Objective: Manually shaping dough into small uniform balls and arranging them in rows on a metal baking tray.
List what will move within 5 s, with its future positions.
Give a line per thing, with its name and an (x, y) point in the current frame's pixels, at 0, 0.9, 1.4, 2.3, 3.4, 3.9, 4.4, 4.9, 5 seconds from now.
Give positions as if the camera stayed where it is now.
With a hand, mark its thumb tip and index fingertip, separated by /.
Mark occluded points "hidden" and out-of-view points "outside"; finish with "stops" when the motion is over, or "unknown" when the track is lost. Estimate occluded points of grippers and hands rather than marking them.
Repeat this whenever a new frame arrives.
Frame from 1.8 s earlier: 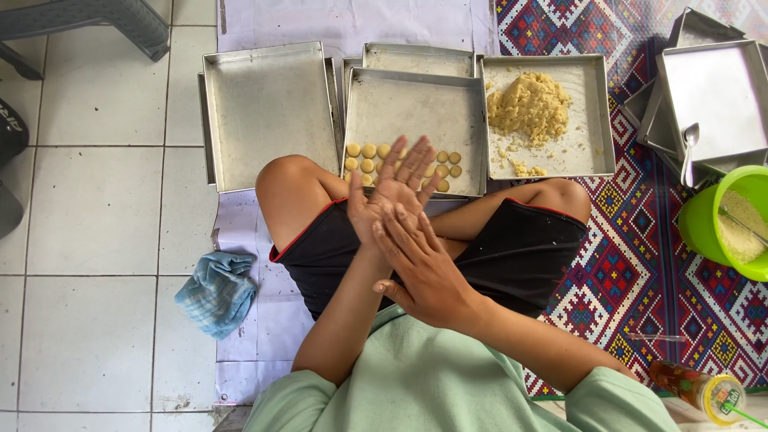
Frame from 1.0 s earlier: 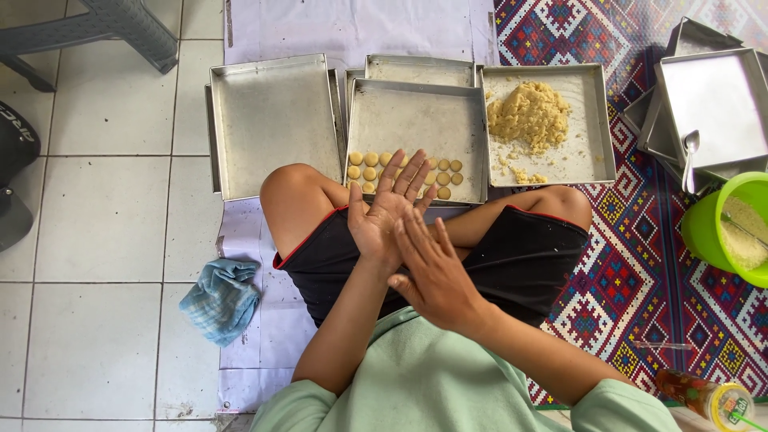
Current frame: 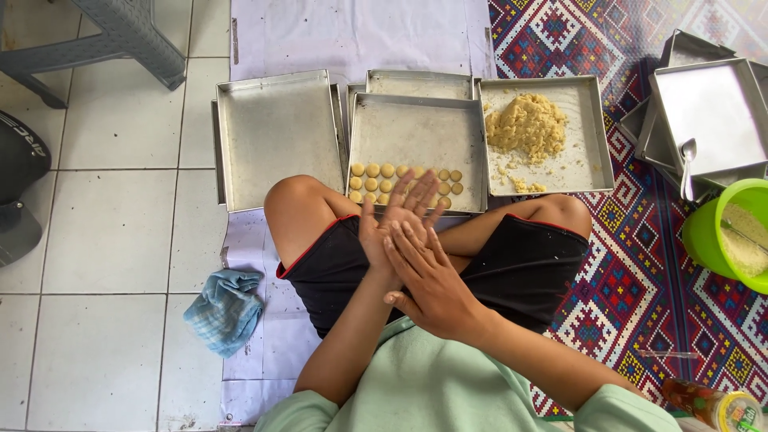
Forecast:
small yellow dough ball: hidden hidden hidden hidden (393, 231) (396, 225) (400, 220) (399, 212) (393, 218)
left hand: (365, 198)/(411, 169) (370, 199)/(413, 172) (374, 202)/(419, 176) (374, 199)/(421, 176) (358, 193)/(407, 168) (369, 199)/(419, 176) (348, 186)/(402, 153) (348, 175)/(403, 141) (350, 174)/(404, 141)
right hand: (383, 297)/(388, 236) (383, 290)/(391, 233) (386, 279)/(394, 226) (391, 268)/(399, 218) (387, 283)/(390, 234) (383, 279)/(388, 229) (404, 259)/(407, 210) (393, 253)/(407, 199) (386, 263)/(396, 208)

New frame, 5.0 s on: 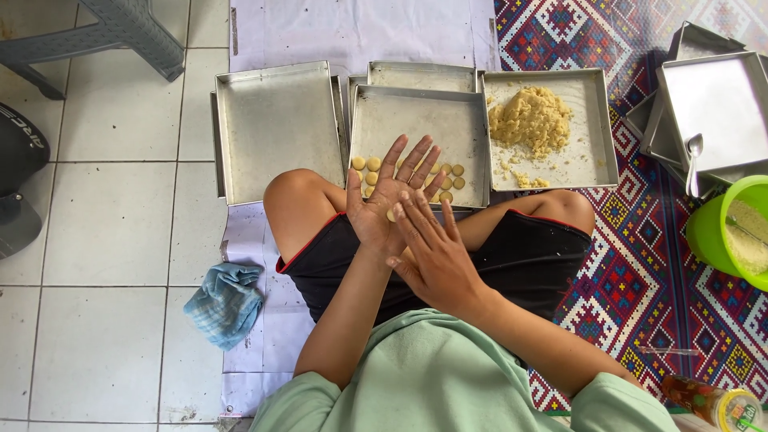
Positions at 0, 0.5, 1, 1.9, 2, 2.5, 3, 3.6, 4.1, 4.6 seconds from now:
small yellow dough ball: (391, 215) (399, 208) (397, 207) (404, 209) (405, 209) (408, 211) (403, 217) (404, 213) (405, 209) (396, 211)
left hand: (348, 170)/(402, 137) (343, 169)/(396, 135) (344, 171)/(397, 137) (357, 176)/(406, 145) (367, 180)/(417, 152) (359, 182)/(410, 151) (354, 180)/(404, 149) (364, 185)/(413, 158) (356, 185)/(405, 155) (350, 179)/(397, 150)
right hand: (385, 261)/(395, 205) (391, 251)/(400, 200) (398, 240)/(407, 189) (377, 278)/(385, 218) (382, 263)/(389, 207) (397, 246)/(407, 197) (390, 267)/(402, 214) (381, 268)/(391, 213) (393, 251)/(407, 202) (388, 260)/(399, 212)

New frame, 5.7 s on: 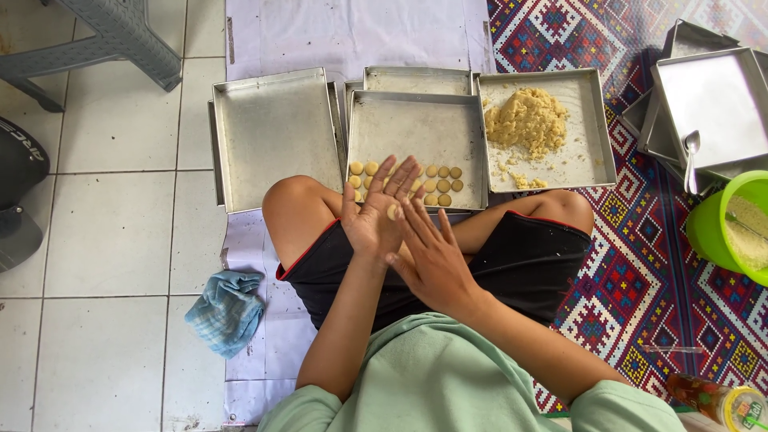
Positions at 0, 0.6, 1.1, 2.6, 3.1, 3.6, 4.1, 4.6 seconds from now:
left hand: (347, 184)/(392, 156) (355, 187)/(401, 162) (363, 191)/(409, 167) (354, 189)/(403, 160) (355, 183)/(403, 150) (372, 186)/(422, 157) (371, 199)/(419, 170) (363, 205)/(407, 173)
right hand: (385, 259)/(393, 211) (375, 273)/(381, 223) (379, 262)/(386, 213) (385, 265)/(395, 213) (383, 277)/(393, 220) (379, 280)/(386, 220) (387, 274)/(390, 220) (390, 269)/(396, 219)

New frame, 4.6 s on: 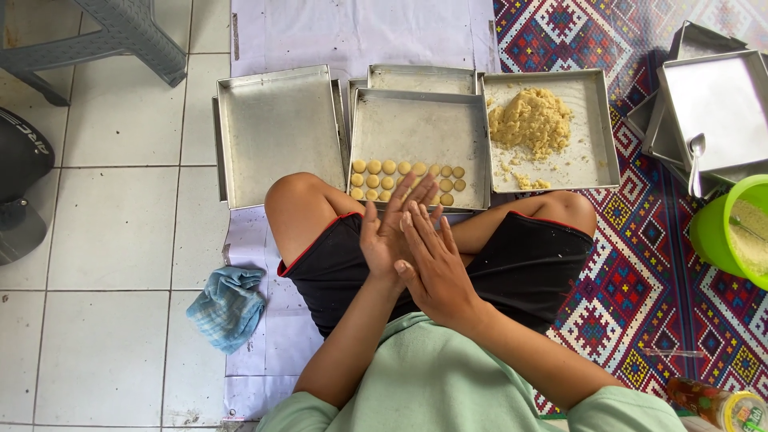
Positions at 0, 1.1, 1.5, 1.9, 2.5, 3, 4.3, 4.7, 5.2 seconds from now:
left hand: (367, 201)/(412, 170) (351, 190)/(402, 156) (362, 186)/(415, 156) (362, 193)/(409, 161) (360, 193)/(408, 160) (359, 188)/(409, 156) (358, 180)/(406, 152) (366, 184)/(417, 158) (381, 189)/(436, 169)
right hand: (393, 266)/(399, 216) (421, 239)/(424, 199) (384, 263)/(389, 214) (374, 288)/(375, 231) (391, 253)/(401, 201) (388, 262)/(402, 208) (386, 271)/(398, 215) (389, 277)/(400, 221) (388, 283)/(399, 225)

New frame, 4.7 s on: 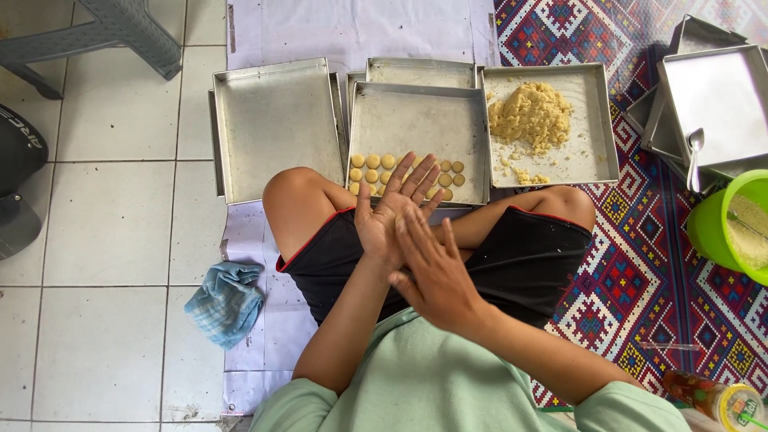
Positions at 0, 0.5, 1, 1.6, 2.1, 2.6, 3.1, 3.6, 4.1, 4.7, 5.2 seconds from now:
left hand: (365, 181)/(416, 154) (379, 186)/(435, 166) (377, 185)/(431, 161) (365, 176)/(418, 149) (369, 178)/(423, 153) (365, 177)/(417, 150) (367, 177)/(420, 153) (363, 175)/(415, 152) (365, 175)/(417, 152) (365, 175)/(421, 154) (375, 177)/(432, 157)
right hand: (388, 275)/(398, 219) (387, 281)/(398, 223) (393, 264)/(405, 211) (417, 230)/(420, 198) (415, 228)/(415, 209) (416, 230)/(416, 209) (404, 229)/(414, 210) (407, 239)/(408, 209) (409, 243)/(410, 214) (409, 245)/(409, 216) (414, 231)/(413, 210)

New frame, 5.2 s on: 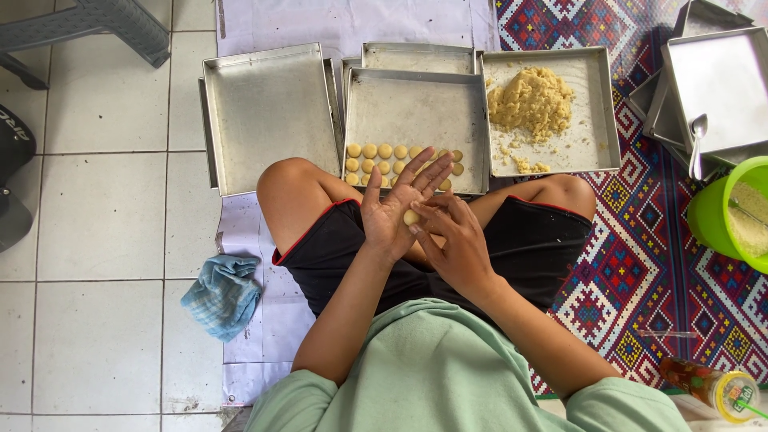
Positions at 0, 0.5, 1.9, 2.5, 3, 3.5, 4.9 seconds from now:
small yellow dough ball: (410, 217) (437, 208) (456, 183) stops
left hand: (371, 169)/(430, 148) (344, 177)/(385, 160) (338, 177)/(374, 165) (341, 178)/(374, 169) (348, 177)/(379, 168) stops
right hand: (412, 225)/(411, 202) (431, 219)/(434, 199) (463, 183)/(461, 178) (463, 183)/(460, 176) (529, 145)/(530, 133) (523, 136)/(540, 105) (532, 137)/(533, 133)

